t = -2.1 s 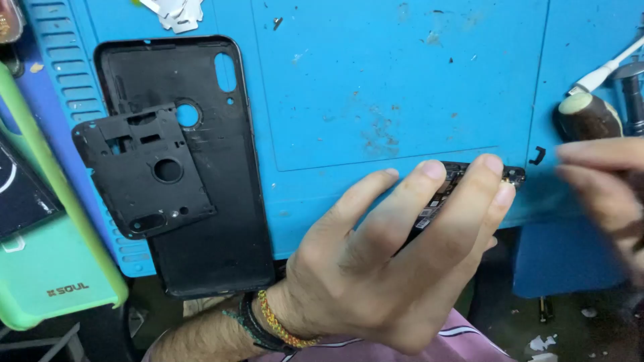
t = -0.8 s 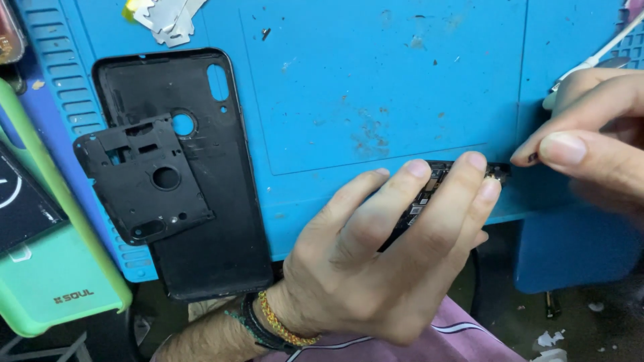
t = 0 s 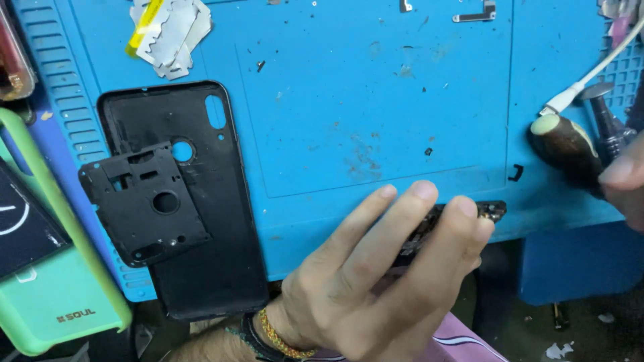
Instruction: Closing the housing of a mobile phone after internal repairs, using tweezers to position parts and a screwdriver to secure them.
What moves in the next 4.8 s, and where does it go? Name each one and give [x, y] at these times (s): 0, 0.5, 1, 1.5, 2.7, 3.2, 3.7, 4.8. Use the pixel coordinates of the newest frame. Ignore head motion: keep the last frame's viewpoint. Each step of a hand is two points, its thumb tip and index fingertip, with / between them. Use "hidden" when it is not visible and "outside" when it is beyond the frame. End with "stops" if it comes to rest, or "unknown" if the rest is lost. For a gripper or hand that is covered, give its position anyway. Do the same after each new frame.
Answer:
opened black mobile phone: [418, 241] [428, 241] [416, 241] [402, 233] [404, 237] stops
curved metal tweezers: hidden [547, 199] [518, 193] hidden hidden hidden hidden [565, 161]
tiny black rubber part: [429, 152] [429, 152] [426, 151] [533, 192] hidden [483, 196] [480, 196] hidden
left hand: [500, 248]/[481, 230] [505, 244]/[494, 225] [493, 238]/[471, 229] [477, 244]/[471, 213] [474, 247]/[471, 213] [473, 259]/[468, 216] [468, 245]/[470, 214] [473, 238]/[475, 213]
right hand: [569, 143]/[570, 104] [531, 171]/[477, 132] [523, 148]/[477, 134] [569, 201]/[542, 191] [570, 198]/[541, 181] [510, 211]/[497, 191] [498, 199]/[491, 184] [485, 192]/[485, 196]

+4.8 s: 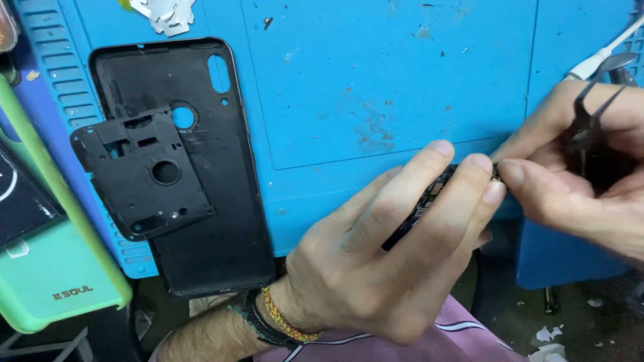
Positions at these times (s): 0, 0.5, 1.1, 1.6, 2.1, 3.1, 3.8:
opened black mobile phone: [421, 209] [427, 209] [439, 214] stops
curved metal tweezers: [586, 131] [564, 142] [547, 150] [530, 150] [528, 147] [532, 150] [553, 145]
left hand: [496, 206]/[498, 181] [500, 219]/[495, 170] [508, 230]/[498, 176] [502, 223]/[494, 173] [503, 222]/[495, 172] stops

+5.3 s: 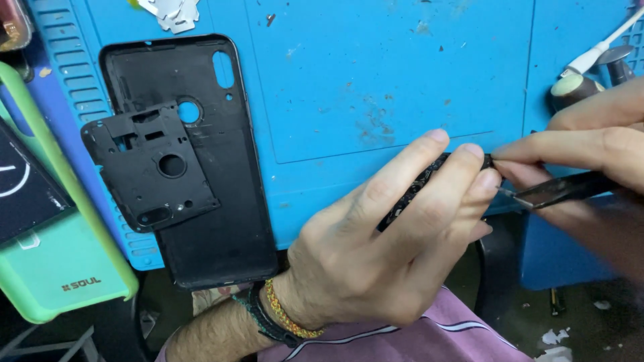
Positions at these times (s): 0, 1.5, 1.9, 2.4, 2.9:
opened black mobile phone: [421, 206] [452, 203] stops
curved metal tweezers: [563, 189] [631, 221] [574, 206] [564, 196] [565, 211]
tiny black rubber part: [489, 159] [562, 151] [555, 154] [543, 153] [539, 157]
left hand: [497, 219]/[488, 177] [507, 211]/[504, 169] [510, 218]/[505, 169] [504, 218]/[500, 172] [503, 220]/[498, 170]
right hand: [546, 177]/[531, 127] [588, 188]/[584, 156] [535, 188]/[542, 155] [530, 181]/[544, 153] [555, 194]/[535, 153]

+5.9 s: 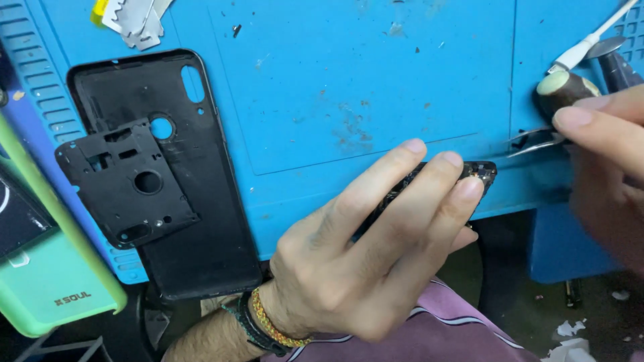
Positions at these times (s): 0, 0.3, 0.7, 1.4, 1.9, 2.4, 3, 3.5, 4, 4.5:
opened black mobile phone: [418, 217] [430, 221] [435, 225] [433, 225] [433, 229] [427, 230] [427, 230] [424, 240] [423, 242] [429, 250]
curved metal tweezers: [555, 138] [562, 153] [525, 161] [520, 157] [528, 153] [526, 147] [532, 147] [624, 243] [557, 268] [562, 265]
left hand: [478, 231]/[480, 183] [491, 236]/[492, 182] [496, 235]/[492, 184] [497, 238]/[492, 185] [497, 235]/[495, 185] [496, 240]/[490, 187] [496, 243]/[491, 187] [495, 244]/[490, 192] [496, 250]/[486, 192] [501, 259]/[493, 205]
right hand: [585, 137]/[572, 111] [582, 159]/[557, 107] [566, 172]/[532, 145] [567, 154]/[527, 144] [559, 157]/[537, 140] [558, 153]/[531, 132] [551, 147]/[542, 131] [517, 177]/[500, 135] [509, 221]/[481, 155] [525, 215]/[493, 163]

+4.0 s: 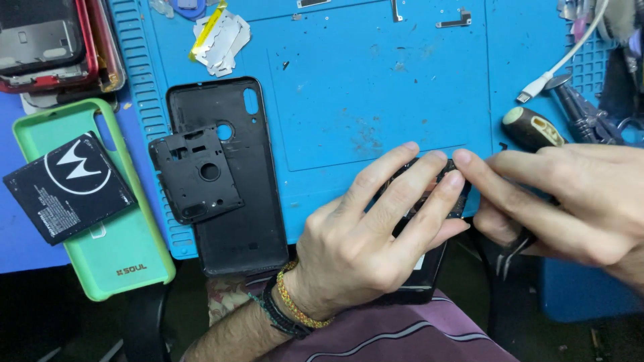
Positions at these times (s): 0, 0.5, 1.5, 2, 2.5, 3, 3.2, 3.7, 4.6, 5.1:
curved metal tweezers: [522, 241] [525, 237] [507, 155] [502, 163] [503, 167] [496, 164] [505, 164] [498, 165] [511, 256] [526, 240]
left hand: [469, 218]/[458, 174] [473, 225]/[463, 181] [469, 210]/[459, 170] [464, 210]/[457, 169] [459, 210]/[454, 168] [460, 210]/[453, 169] [459, 211]/[453, 169] [459, 211]/[457, 171] [455, 212]/[444, 180] [451, 211]/[443, 179]
right hand: [486, 209]/[459, 155] [495, 200]/[468, 161] [556, 142]/[511, 139] [543, 156]/[503, 144] [545, 162]/[504, 147] [542, 162]/[499, 146] [553, 160]/[508, 146] [550, 169]/[496, 147] [526, 223]/[462, 186] [519, 229]/[461, 167]

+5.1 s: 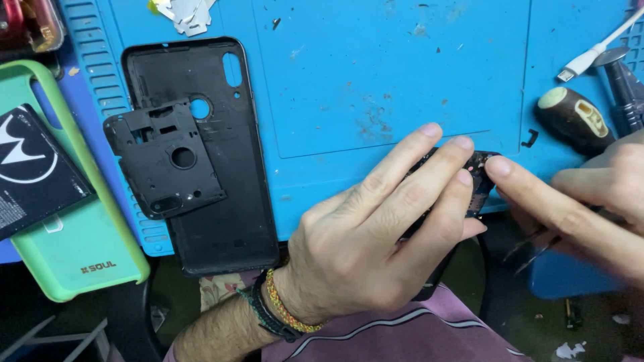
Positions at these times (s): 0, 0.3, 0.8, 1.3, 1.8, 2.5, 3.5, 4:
curved metal tweezers: [543, 241] [554, 234] [543, 233] [619, 238] [581, 204] [560, 217] [538, 226] [591, 210]
right hand: [534, 226]/[477, 155] [525, 187]/[490, 153] [520, 193]/[487, 154] [532, 186]/[493, 152] [520, 174]/[509, 145] [538, 206]/[502, 154] [545, 193]/[490, 150] [569, 216]/[510, 149]

